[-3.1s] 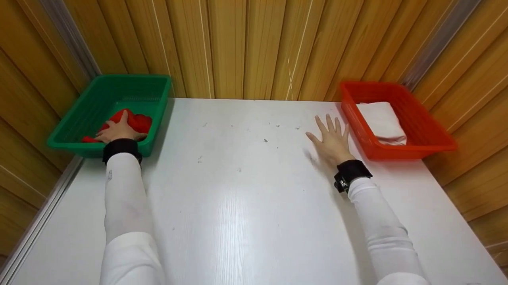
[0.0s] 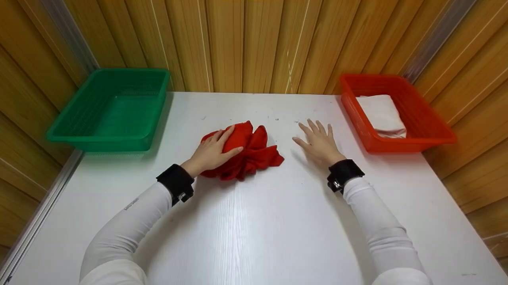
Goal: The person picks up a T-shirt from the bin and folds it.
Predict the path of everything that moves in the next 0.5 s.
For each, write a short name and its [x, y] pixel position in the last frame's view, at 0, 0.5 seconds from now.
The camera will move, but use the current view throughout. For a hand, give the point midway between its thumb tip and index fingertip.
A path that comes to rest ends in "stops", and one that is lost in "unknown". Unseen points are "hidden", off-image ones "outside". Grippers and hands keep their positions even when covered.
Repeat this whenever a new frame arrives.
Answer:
right hand: [301, 134] [264, 160]

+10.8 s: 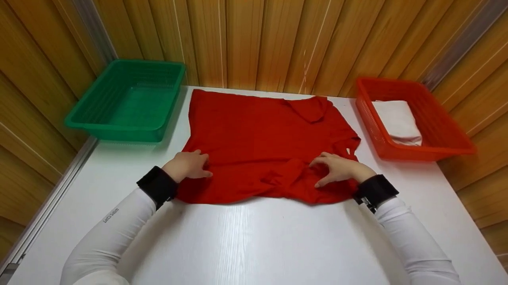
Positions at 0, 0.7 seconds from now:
left hand: [212, 173] [228, 171]
right hand: [316, 179] [299, 176]

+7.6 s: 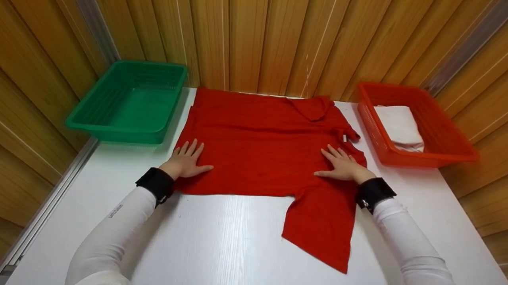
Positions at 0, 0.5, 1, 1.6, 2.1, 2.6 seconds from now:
left hand: [211, 159] [214, 169] [209, 187] [204, 186] [196, 181] [188, 185]
right hand: [321, 165] [318, 185] [320, 201] [318, 230] [329, 211] [334, 217]

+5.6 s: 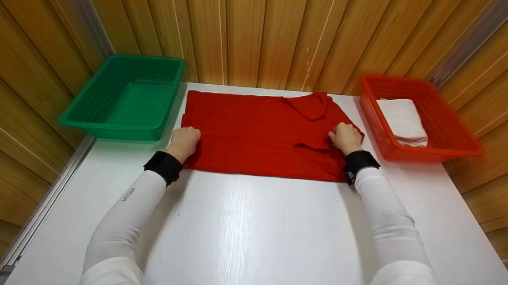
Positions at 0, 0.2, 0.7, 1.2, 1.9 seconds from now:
right hand: [337, 139] [332, 130] [339, 134] [323, 131] unknown

